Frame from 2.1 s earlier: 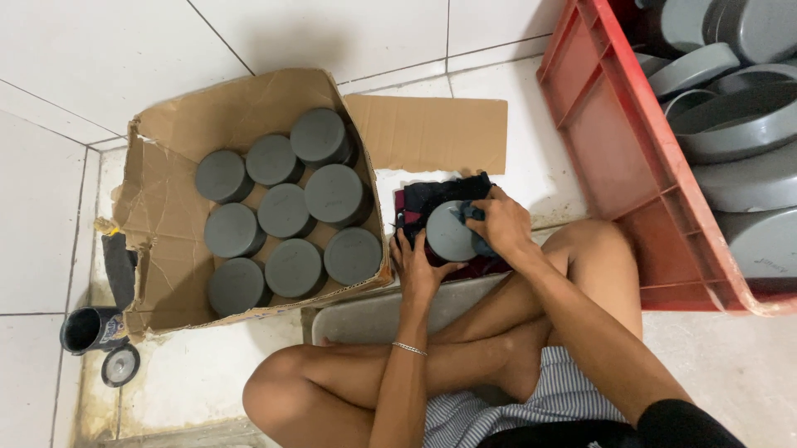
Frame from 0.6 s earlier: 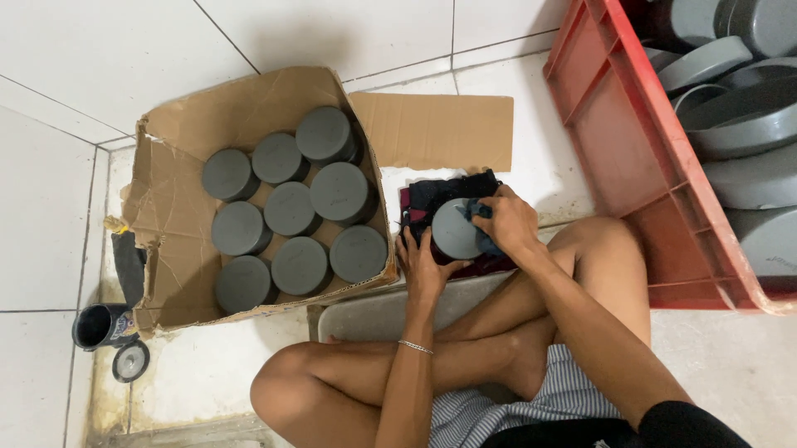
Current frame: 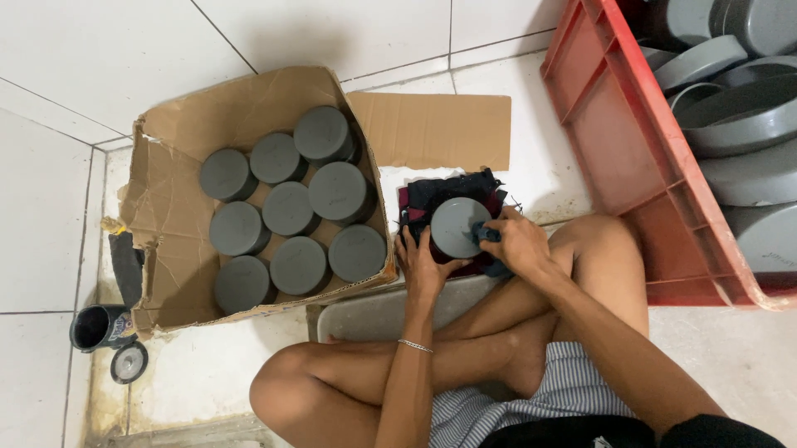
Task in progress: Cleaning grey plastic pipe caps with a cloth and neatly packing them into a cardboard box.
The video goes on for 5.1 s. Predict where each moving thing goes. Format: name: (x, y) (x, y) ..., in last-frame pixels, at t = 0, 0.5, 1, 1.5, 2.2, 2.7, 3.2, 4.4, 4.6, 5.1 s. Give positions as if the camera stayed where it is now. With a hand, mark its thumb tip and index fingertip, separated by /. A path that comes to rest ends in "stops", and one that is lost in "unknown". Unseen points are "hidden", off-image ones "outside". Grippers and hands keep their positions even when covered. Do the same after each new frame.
blue wiping cloth: (488, 238) (445, 245) (467, 212) (487, 248) (484, 254) (442, 236) (477, 216) (468, 259) (488, 237) (453, 254)
left hand: (466, 263)/(431, 225) (450, 259)/(428, 228) (464, 262)/(429, 225) (467, 264)/(431, 226) (466, 264)/(429, 226) (455, 261)/(428, 228) (469, 263)/(430, 225) (454, 262)/(429, 229) (469, 264)/(432, 227) (447, 257)/(430, 228)
right hand: (480, 245)/(486, 232) (437, 257)/(441, 241) (460, 216)/(465, 200) (479, 250)/(485, 236) (476, 257)/(481, 243) (433, 252)/(440, 236) (470, 220)/(478, 206) (457, 263)/(464, 249) (481, 241)/(488, 228) (446, 263)/(451, 250)

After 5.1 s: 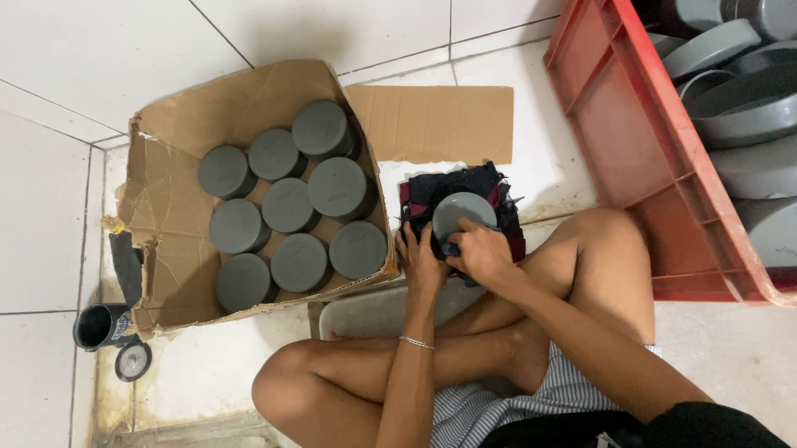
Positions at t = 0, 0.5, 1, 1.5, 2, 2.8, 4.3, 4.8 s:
blue wiping cloth: (453, 250) (455, 206) (488, 225) (463, 252) (450, 210) (446, 226) (450, 243) (465, 207)
left hand: (447, 254)/(430, 224) (468, 259)/(431, 223) (467, 261)/(431, 223) (455, 259)/(430, 226) (470, 262)/(432, 224) (459, 256)/(429, 226) (454, 259)/(430, 225) (470, 261)/(433, 224)
right hand: (446, 260)/(452, 246) (450, 216)/(455, 203) (482, 227)/(489, 216) (455, 258)/(460, 246) (444, 220)/(450, 205) (440, 239)/(443, 225) (440, 253)/(444, 236) (459, 215)/(464, 200)

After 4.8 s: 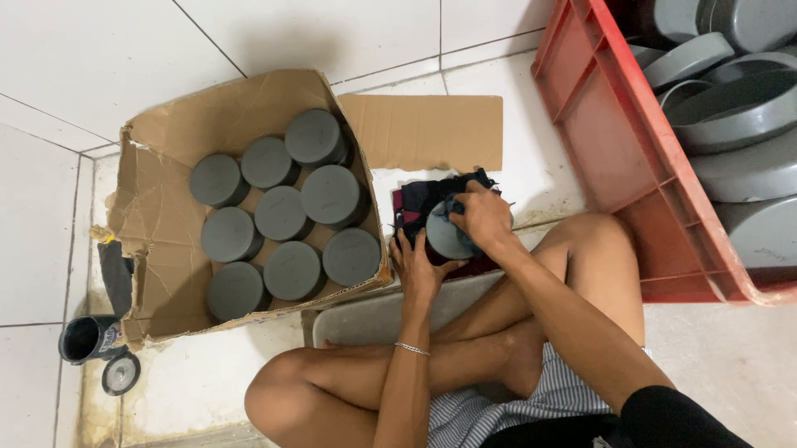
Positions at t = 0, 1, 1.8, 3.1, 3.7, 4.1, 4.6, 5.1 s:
blue wiping cloth: (457, 212) (454, 256) (475, 251) (453, 249) (439, 224) (479, 236) (448, 249) (452, 213)
left hand: (463, 265)/(426, 229) (437, 262)/(423, 230) (462, 262)/(427, 228) (449, 264)/(424, 231) (460, 263)/(426, 231) (460, 267)/(427, 230) (446, 264)/(424, 232) (464, 266)/(426, 229)
right hand: (451, 220)/(457, 205) (444, 265)/(451, 249) (463, 258)/(471, 242) (447, 260)/(449, 241) (438, 235)/(440, 221) (473, 244)/(479, 233) (440, 257)/(447, 244) (447, 222)/(451, 211)

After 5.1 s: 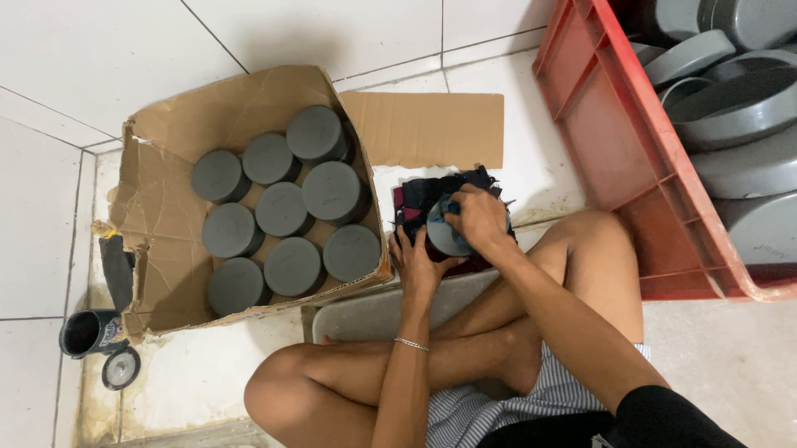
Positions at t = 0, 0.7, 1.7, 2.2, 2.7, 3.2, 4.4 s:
blue wiping cloth: (452, 209) (459, 209) (447, 246) (448, 213) (477, 227) (461, 252) (445, 216)
left hand: (463, 261)/(426, 225) (465, 263)/(427, 225) (447, 260)/(425, 226) (463, 261)/(427, 226) (463, 260)/(426, 224) (449, 259)/(425, 228) (464, 261)/(428, 225)
right hand: (447, 218)/(451, 207) (453, 216)/(457, 205) (438, 255)/(444, 240) (444, 224)/(448, 209) (473, 229)/(480, 220) (453, 258)/(458, 247) (443, 224)/(447, 210)

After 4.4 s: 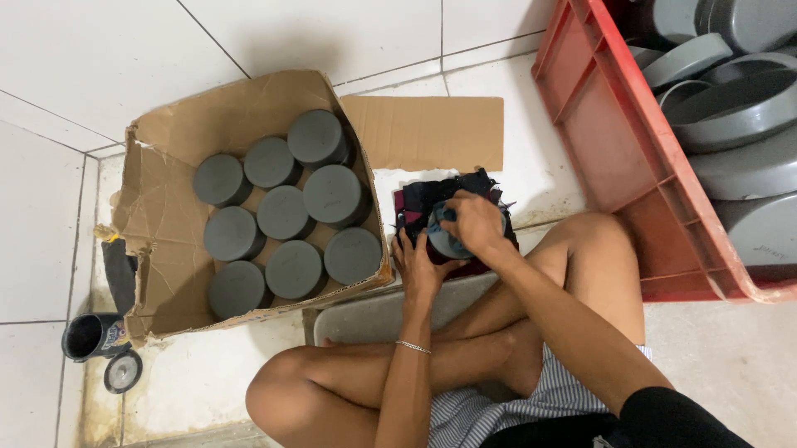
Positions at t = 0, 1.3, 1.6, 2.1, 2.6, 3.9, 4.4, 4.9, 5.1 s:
blue wiping cloth: (445, 218) (483, 231) (492, 226) (492, 230) (470, 236) (457, 233) (483, 226) (475, 229) (483, 229)
left hand: (463, 263)/(427, 227) (470, 261)/(428, 221) (459, 242)/(415, 216) (445, 231)/(419, 227) (439, 227)/(410, 221) (429, 236)/(430, 207) (435, 232)/(429, 206) (432, 231)/(433, 209) (433, 232)/(434, 211)
right hand: (442, 226)/(446, 212) (482, 216)/(489, 206) (490, 199)/(489, 203) (486, 208)/(490, 206) (458, 241)/(456, 225) (446, 244)/(446, 226) (478, 205)/(481, 209) (464, 215)/(466, 206) (478, 208)/(484, 221)

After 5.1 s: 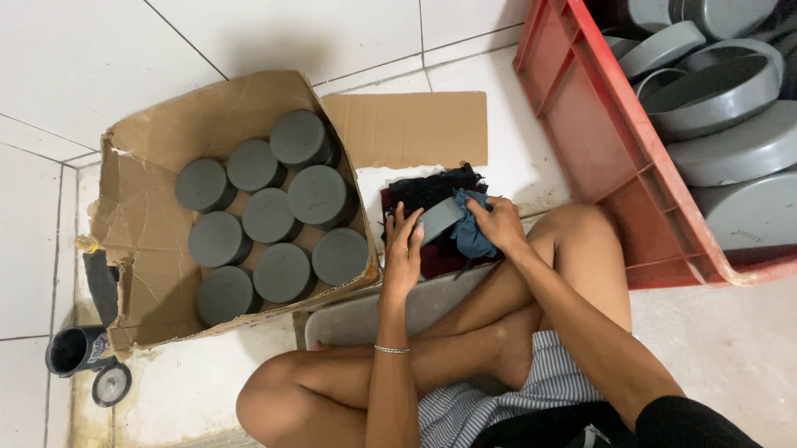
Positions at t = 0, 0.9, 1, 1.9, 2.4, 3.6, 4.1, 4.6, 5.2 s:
blue wiping cloth: (472, 224) (473, 226) (476, 216) (475, 223) (452, 230) (445, 233) (470, 229) (468, 220) (467, 227)
left hand: (421, 228)/(421, 207) (409, 226)/(408, 209) (409, 227)/(399, 204) (425, 228)/(423, 203) (423, 229)/(424, 204) (418, 230)/(417, 204) (416, 232)/(398, 213) (426, 226)/(417, 201) (416, 230)/(408, 207)
right hand: (466, 202)/(472, 215) (466, 201)/(466, 208) (467, 188)/(466, 198) (470, 203)/(473, 209) (444, 222)/(445, 204) (439, 230)/(432, 218) (470, 195)/(469, 212) (464, 201)/(461, 199) (469, 200)/(469, 215)

